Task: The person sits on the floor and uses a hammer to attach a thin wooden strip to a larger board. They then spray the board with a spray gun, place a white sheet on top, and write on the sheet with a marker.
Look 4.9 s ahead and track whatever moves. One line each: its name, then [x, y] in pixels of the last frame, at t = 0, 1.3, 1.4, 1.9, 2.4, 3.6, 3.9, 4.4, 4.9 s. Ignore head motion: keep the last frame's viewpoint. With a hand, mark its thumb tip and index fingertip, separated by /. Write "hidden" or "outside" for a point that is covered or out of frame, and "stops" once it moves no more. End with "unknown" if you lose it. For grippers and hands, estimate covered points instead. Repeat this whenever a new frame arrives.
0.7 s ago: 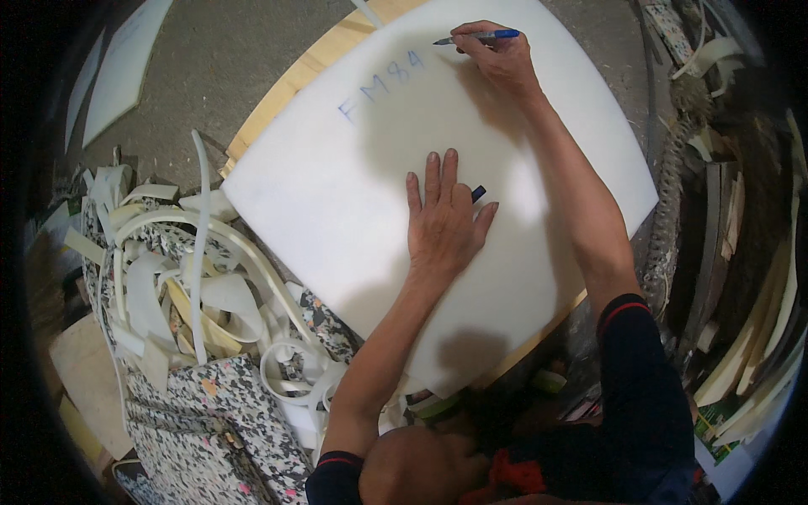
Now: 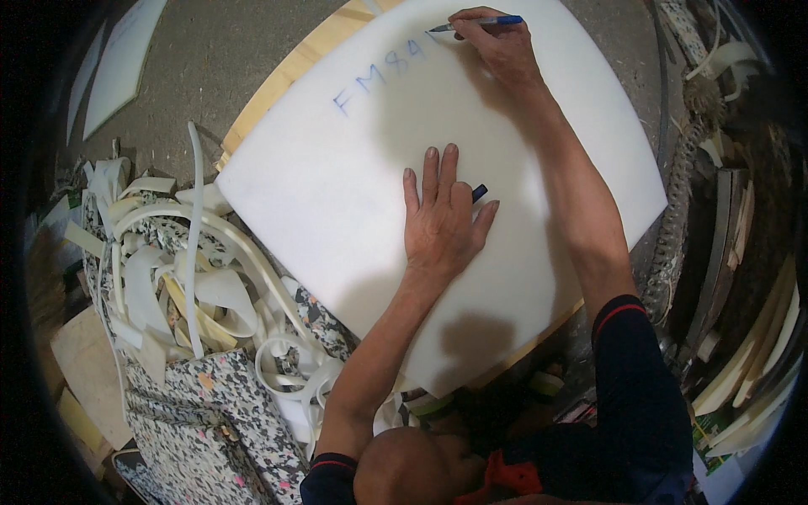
blue marker pen: [476, 23] [497, 22] [495, 22] [500, 22] [507, 22] [497, 22] [495, 23] [498, 19] [453, 112]
blue marker cap: [478, 193] [480, 192] [480, 192] hidden hidden [485, 192] [485, 191] [484, 190] [498, 200]
right hand: [466, 29]/[463, 27] [485, 18]/[477, 19] [485, 22]/[477, 24] [489, 20]/[480, 23] [492, 15]/[487, 19] [478, 21]/[475, 14] [475, 22]/[472, 15] [483, 14]/[483, 8] [434, 119]/[426, 107]

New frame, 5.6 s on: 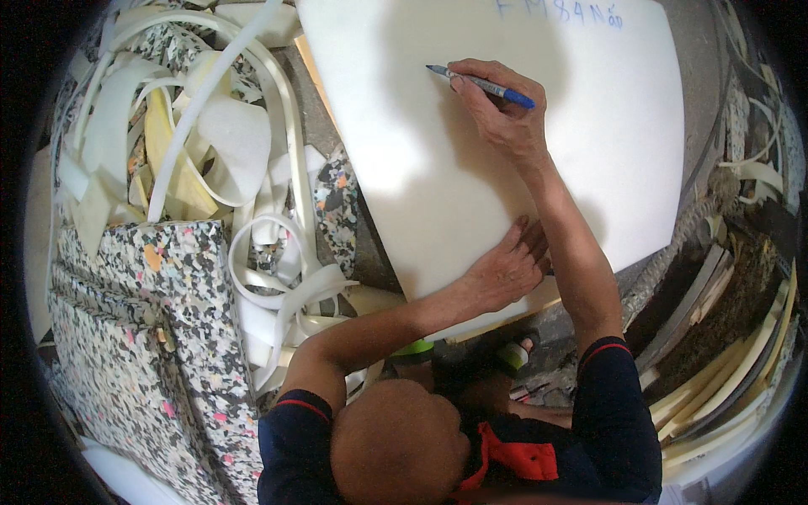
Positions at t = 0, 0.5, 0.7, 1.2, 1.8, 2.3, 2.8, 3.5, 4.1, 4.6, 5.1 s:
blue marker pen: [481, 85] [488, 84] [500, 93] [506, 110] [527, 100] [532, 96] [539, 101] [549, 96] [526, 79] [582, 83] [579, 93]
left hand: [535, 272]/[542, 246] [532, 275]/[546, 251] [529, 277]/[543, 251] [530, 274]/[543, 249] [532, 281]/[534, 252] [536, 277]/[528, 257] [534, 278]/[530, 253] [532, 278]/[531, 252] [531, 274]/[538, 249] [532, 274]/[533, 256] [535, 277]/[517, 264]
right hand: [460, 82]/[454, 71] [464, 77]/[462, 68] [475, 82]/[470, 75] [483, 101]/[479, 91] [500, 87]/[496, 79] [509, 85]/[508, 75] [514, 86]/[511, 81] [525, 83]/[521, 81] [500, 67]/[498, 61] [558, 67]/[555, 61] [564, 81]/[561, 72]

